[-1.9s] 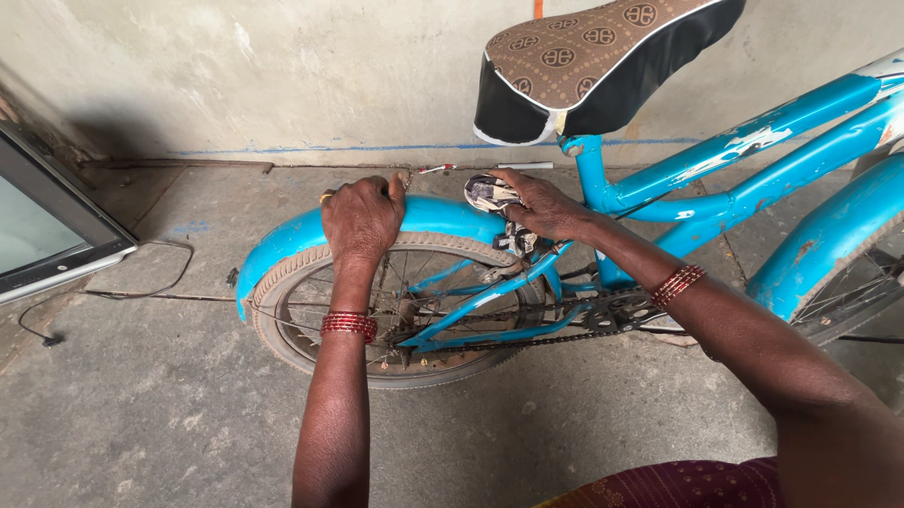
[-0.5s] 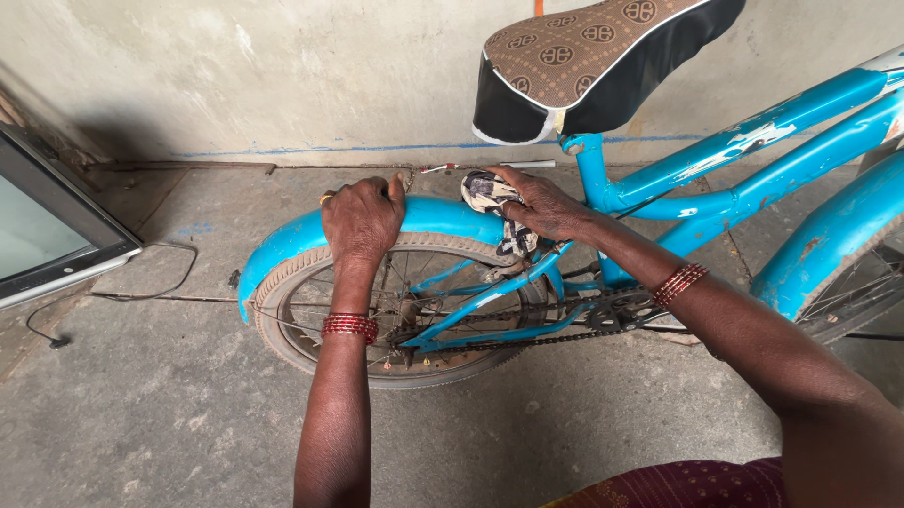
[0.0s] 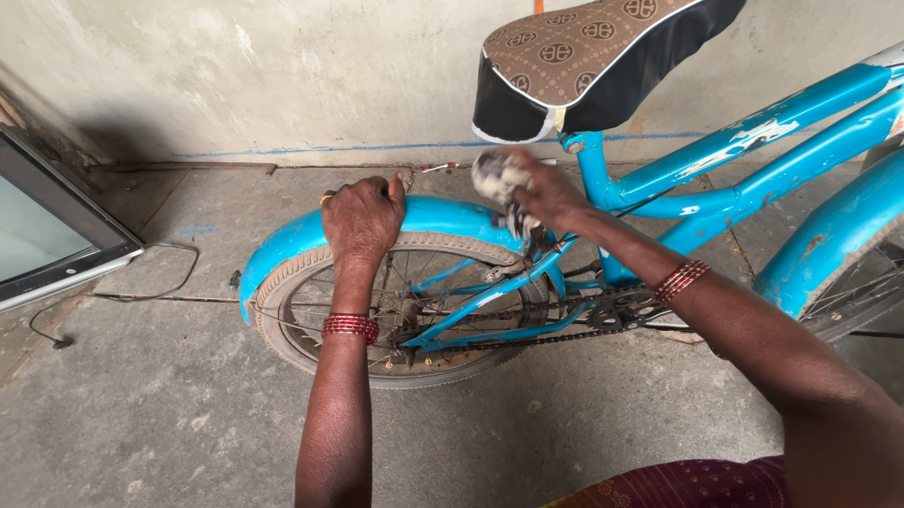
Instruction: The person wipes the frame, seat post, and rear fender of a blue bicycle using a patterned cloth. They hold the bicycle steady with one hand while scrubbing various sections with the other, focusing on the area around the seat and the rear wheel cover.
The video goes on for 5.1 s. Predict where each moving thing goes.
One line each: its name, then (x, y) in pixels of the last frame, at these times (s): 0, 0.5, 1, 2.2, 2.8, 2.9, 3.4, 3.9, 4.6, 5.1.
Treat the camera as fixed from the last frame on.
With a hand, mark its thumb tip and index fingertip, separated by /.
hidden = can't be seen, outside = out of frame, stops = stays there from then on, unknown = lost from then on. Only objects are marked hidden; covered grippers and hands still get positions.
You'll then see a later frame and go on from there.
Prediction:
patterned cloth: (503, 185) (522, 210) (518, 212) (524, 212) (536, 218) (542, 226) (538, 228) (542, 235) stops
left hand: (399, 175)/(386, 204) (398, 174)/(385, 204) (398, 173)/(385, 201) (398, 173)/(384, 199) (396, 173)/(382, 199) (396, 172)/(382, 198) (398, 173)/(387, 189) (528, 269)/(521, 210) (535, 283)/(522, 213) (535, 276)/(520, 215)
right hand: (518, 191)/(505, 156) (536, 200)/(514, 192) (529, 198)/(502, 184) (549, 205)/(502, 197) (560, 216)/(518, 215) (564, 224)/(522, 221) (562, 235)/(528, 222) stops

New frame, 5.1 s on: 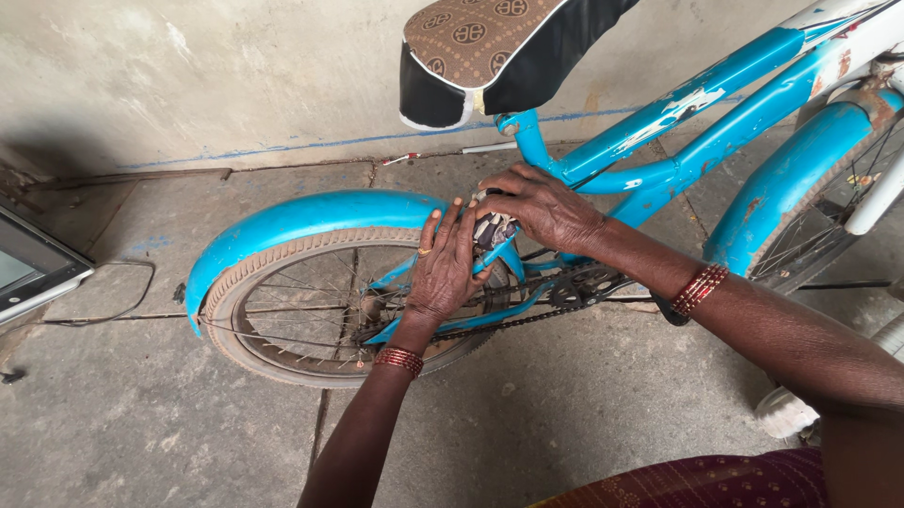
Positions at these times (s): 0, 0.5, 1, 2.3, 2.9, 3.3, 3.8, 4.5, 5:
patterned cloth: (492, 224) (493, 224) (493, 223) (492, 225) (492, 224) (491, 225) (494, 224) (494, 218) (526, 194)
left hand: (492, 264)/(470, 206) (488, 268)/(473, 213) (489, 268)/(474, 214) (495, 261)/(472, 206) (490, 261)/(471, 206) (488, 266)/(472, 206) (489, 268)/(473, 213) (495, 265)/(480, 204) (460, 201)/(443, 191)
right hand: (510, 216)/(479, 211) (511, 216)/(482, 215) (512, 216)/(483, 217) (512, 218)/(481, 212) (510, 215)/(485, 207) (511, 217)/(484, 209) (512, 217)/(484, 216) (521, 214)/(485, 213) (547, 215)/(512, 195)

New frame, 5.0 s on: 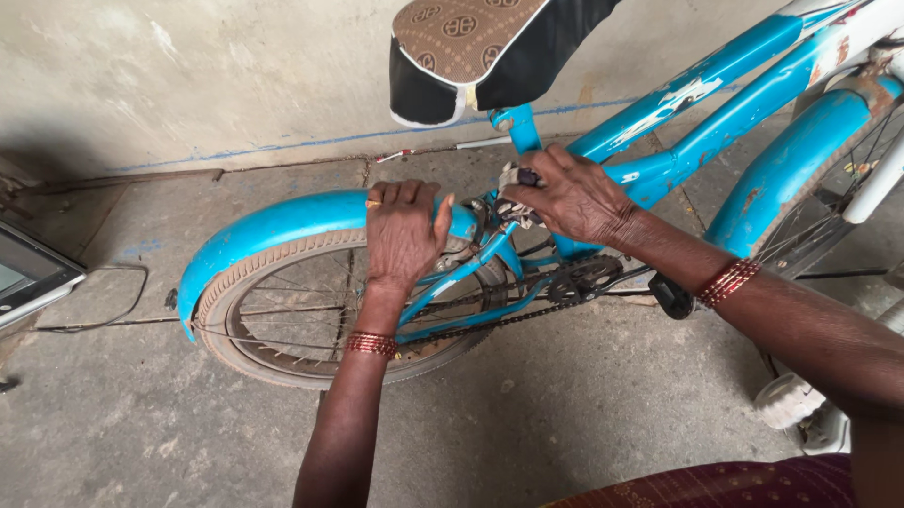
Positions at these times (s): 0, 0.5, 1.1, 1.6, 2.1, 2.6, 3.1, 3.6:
patterned cloth: (520, 192) (574, 140) (554, 144) stops
left hand: (454, 200)/(436, 191) (455, 200)/(436, 198) (458, 202)/(438, 199) (457, 201)/(436, 198) (457, 200)/(437, 197) (472, 204)/(469, 198) (472, 204)/(466, 205) (463, 203)/(465, 201)
right hand: (542, 212)/(506, 193) (597, 143)/(587, 101) (572, 150)/(563, 100) stops

